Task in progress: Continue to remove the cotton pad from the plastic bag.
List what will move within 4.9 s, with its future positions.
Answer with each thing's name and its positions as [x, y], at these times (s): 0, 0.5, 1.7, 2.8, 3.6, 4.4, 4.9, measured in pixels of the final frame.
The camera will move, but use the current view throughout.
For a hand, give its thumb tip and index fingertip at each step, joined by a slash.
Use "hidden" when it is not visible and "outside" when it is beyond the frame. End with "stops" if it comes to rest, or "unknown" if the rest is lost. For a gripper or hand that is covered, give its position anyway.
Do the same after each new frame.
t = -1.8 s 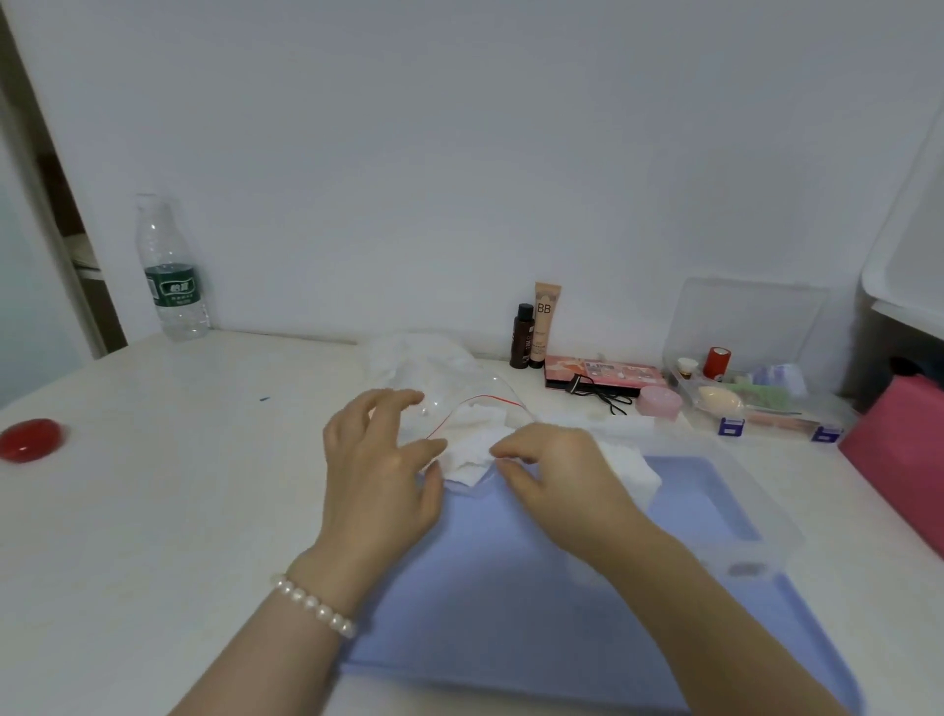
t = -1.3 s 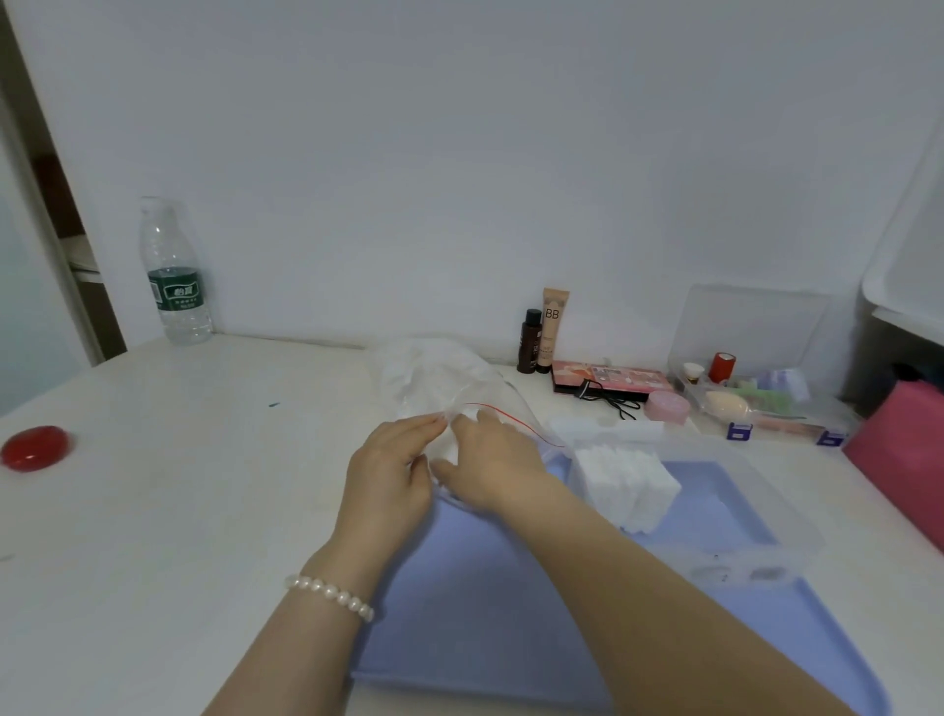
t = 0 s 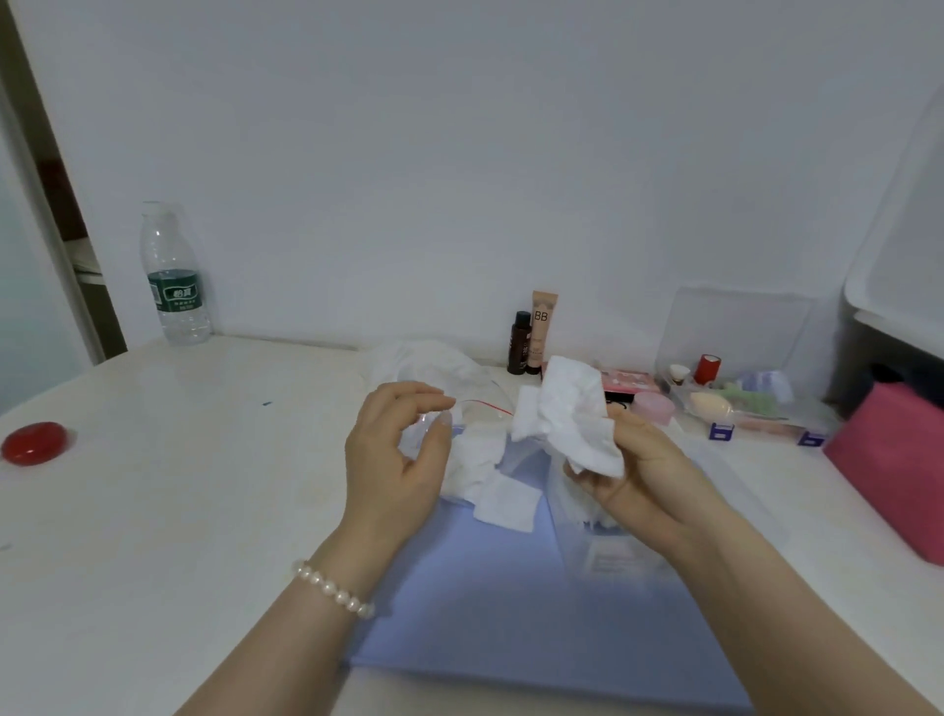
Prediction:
stack of white cotton pads: [572, 416] [565, 459] [562, 456] [564, 458] [567, 454] [568, 459] [574, 481]
clear plastic zip bag: [435, 387] [449, 406] stops
left hand: [445, 412]/[459, 403] [580, 438]/[582, 443] [530, 436]/[547, 430] [540, 435]/[558, 432] [563, 447]/[578, 424] [538, 437]/[570, 434] [566, 448]/[611, 452]
right hand: [574, 424]/[570, 412] [572, 465]/[563, 448] [612, 426]/[617, 432] [597, 438]/[599, 445] [585, 441]/[606, 445] [650, 416]/[652, 407] [588, 446]/[596, 441]

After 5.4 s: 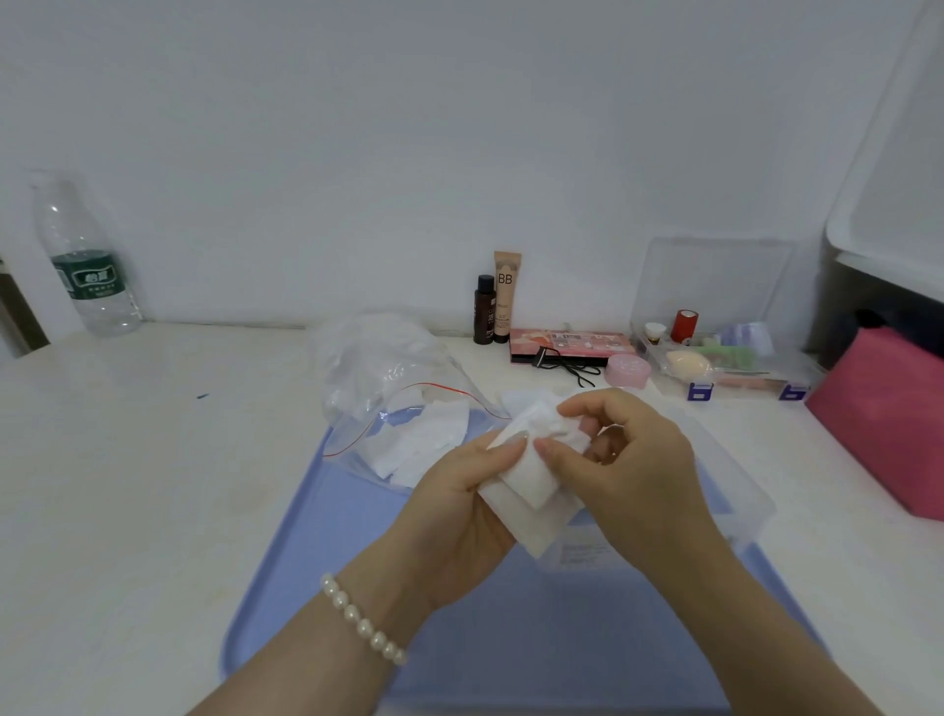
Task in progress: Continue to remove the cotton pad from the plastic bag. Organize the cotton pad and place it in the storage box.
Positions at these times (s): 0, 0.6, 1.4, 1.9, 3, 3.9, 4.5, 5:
stack of white cotton pads: [534, 469] [523, 456] [549, 505] [548, 508] [529, 441] [402, 433] [427, 423] [459, 443]
single white cotton pad: hidden hidden hidden hidden hidden [442, 495] [488, 432] [464, 439]
left hand: [535, 436]/[578, 433] [495, 415]/[540, 412] [544, 481]/[573, 487] [532, 442]/[582, 477] [507, 421]/[545, 426] [410, 420]/[409, 421] [426, 415]/[441, 406] [447, 409]/[482, 415]
right hand: [538, 440]/[556, 418] [544, 438]/[570, 443] [561, 475]/[550, 425] [552, 490]/[546, 428] [544, 429]/[556, 437] [465, 477]/[451, 446] [488, 437]/[515, 414] [468, 425]/[487, 426]

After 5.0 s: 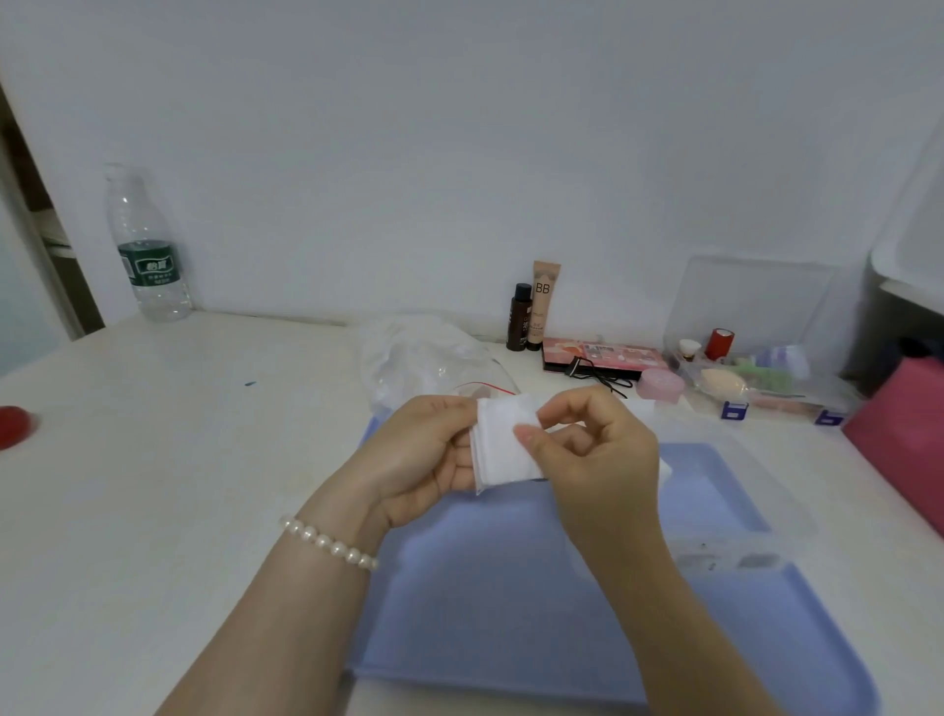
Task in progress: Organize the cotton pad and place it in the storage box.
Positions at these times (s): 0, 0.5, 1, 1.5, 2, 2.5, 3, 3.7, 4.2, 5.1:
stack of white cotton pads: [509, 441] [450, 440] [391, 492] [391, 480] [388, 460] [540, 394] [553, 439] [567, 443] [571, 439] [561, 430]
loose bunch of white cotton pads: [471, 452] [471, 452] [435, 446] [443, 429] [541, 445] [682, 428] [662, 438] [636, 447] [648, 446] [654, 447]
left hand: [496, 409]/[529, 416] [470, 466]/[471, 438] [397, 506]/[423, 489] [397, 494]/[431, 464] [394, 482]/[436, 435] [548, 391]/[547, 376] [566, 435]/[571, 408] [563, 414]/[602, 409] [579, 414]/[615, 415] [554, 407]/[580, 398]
right hand: [519, 425]/[541, 426] [536, 423]/[538, 430] [462, 426]/[446, 415] [463, 442]/[444, 441] [546, 377]/[510, 391] [658, 401]/[642, 387] [643, 418]/[655, 412] [618, 429]/[637, 430] [628, 425]/[641, 429] [607, 459]/[622, 410]

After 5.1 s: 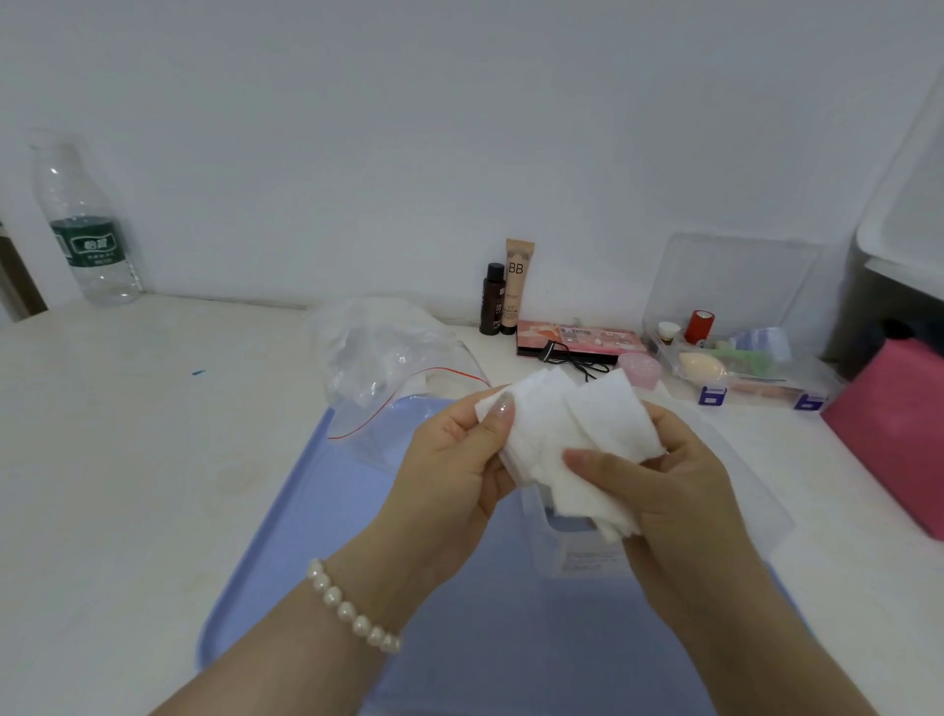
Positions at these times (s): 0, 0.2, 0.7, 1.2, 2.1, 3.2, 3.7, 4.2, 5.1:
stack of white cotton pads: [519, 424] [528, 416] [509, 411] [506, 424] [517, 409] [527, 445] [533, 454] [535, 446] [525, 415]
loose bunch of white cotton pads: [605, 450] [617, 430] [610, 426] [601, 421] [597, 442] [642, 447] [606, 458] [604, 460] [607, 476]
left hand: [510, 399]/[541, 388] [502, 393]/[538, 380] [480, 384]/[508, 378] [497, 401]/[495, 362] [516, 402]/[506, 363] [521, 405]/[516, 381] [529, 411]/[535, 390] [547, 433]/[546, 398] [526, 410]/[505, 374]
right hand: [564, 457]/[585, 401] [597, 436]/[595, 419] unknown

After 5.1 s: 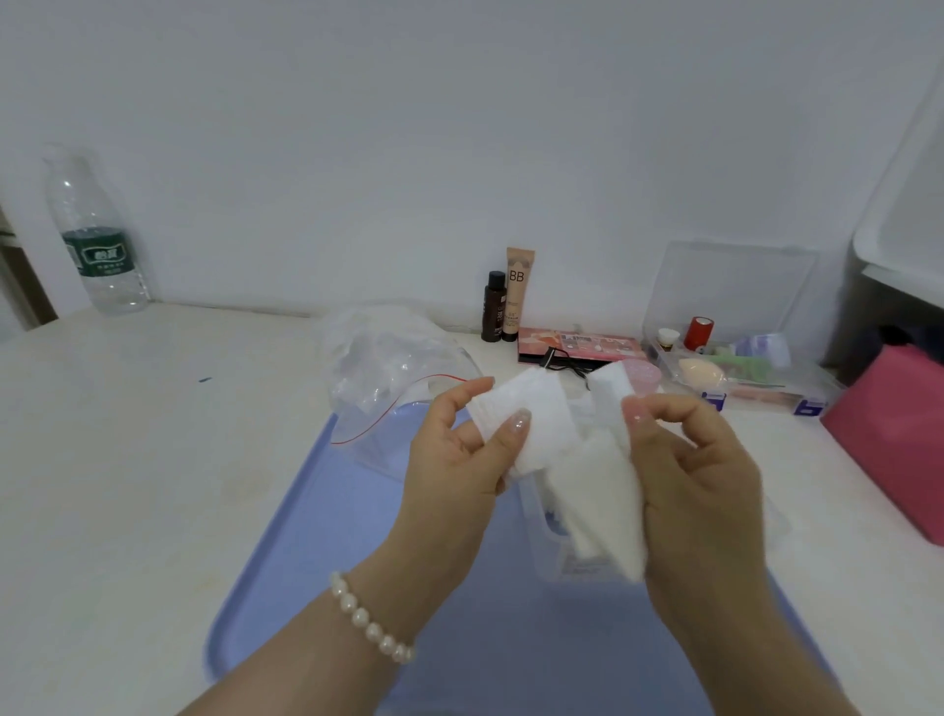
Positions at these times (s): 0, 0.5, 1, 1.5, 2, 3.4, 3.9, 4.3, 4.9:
stack of white cotton pads: [525, 421] [546, 423] [522, 415] [491, 417] [530, 435] [498, 414] [499, 414] [507, 423] [511, 418]
loose bunch of white cotton pads: [605, 480] [530, 519] [517, 514] [533, 527] [607, 462] [576, 459] [581, 471] [635, 414] [553, 427]
left hand: [525, 416]/[505, 380] [519, 408]/[548, 441] [515, 405]/[539, 415] [509, 405]/[527, 418] [542, 412]/[528, 367] [543, 444]/[513, 383] [547, 447]/[514, 381] [500, 406]/[508, 385] [520, 418]/[524, 374]
right hand: [624, 398]/[621, 419] [571, 415]/[584, 450] [546, 418]/[569, 447] [534, 424]/[563, 440] [638, 388]/[647, 413] [566, 473]/[584, 436] [581, 496]/[581, 477] [635, 412]/[631, 456] [565, 441]/[552, 441]

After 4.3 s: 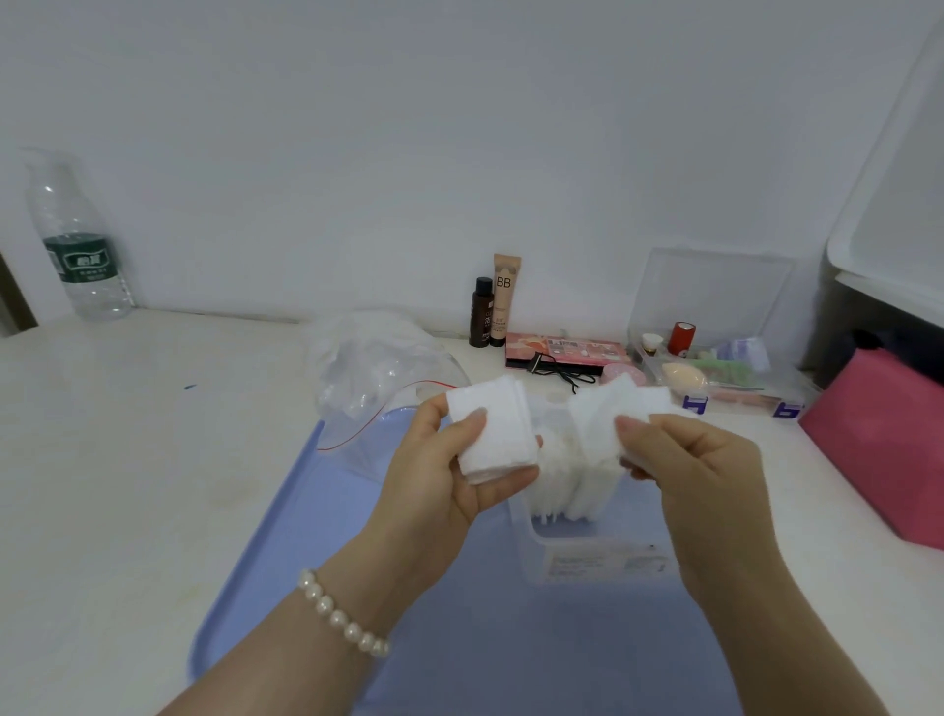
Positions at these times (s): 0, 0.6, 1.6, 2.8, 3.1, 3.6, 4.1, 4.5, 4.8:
stack of white cotton pads: [493, 428] [496, 423] [517, 430] [505, 431] [519, 432] [526, 436] [508, 425] [504, 425] [494, 423]
loose bunch of white cotton pads: [617, 418] [537, 431] hidden hidden hidden hidden hidden hidden hidden
left hand: [485, 411]/[494, 391] [505, 423]/[508, 380] [493, 404]/[518, 388] [493, 419]/[486, 394] [500, 415]/[501, 395] [493, 404]/[508, 404] [475, 392]/[479, 391] [471, 390]/[481, 389] [469, 390]/[466, 386]
right hand: [616, 416]/[613, 459] [548, 445]/[536, 445] [536, 432]/[523, 446] [534, 449]/[533, 419] [536, 432]/[544, 430] [523, 438]/[536, 428] [555, 434]/[554, 398] [539, 458]/[550, 409] [621, 455]/[641, 436]

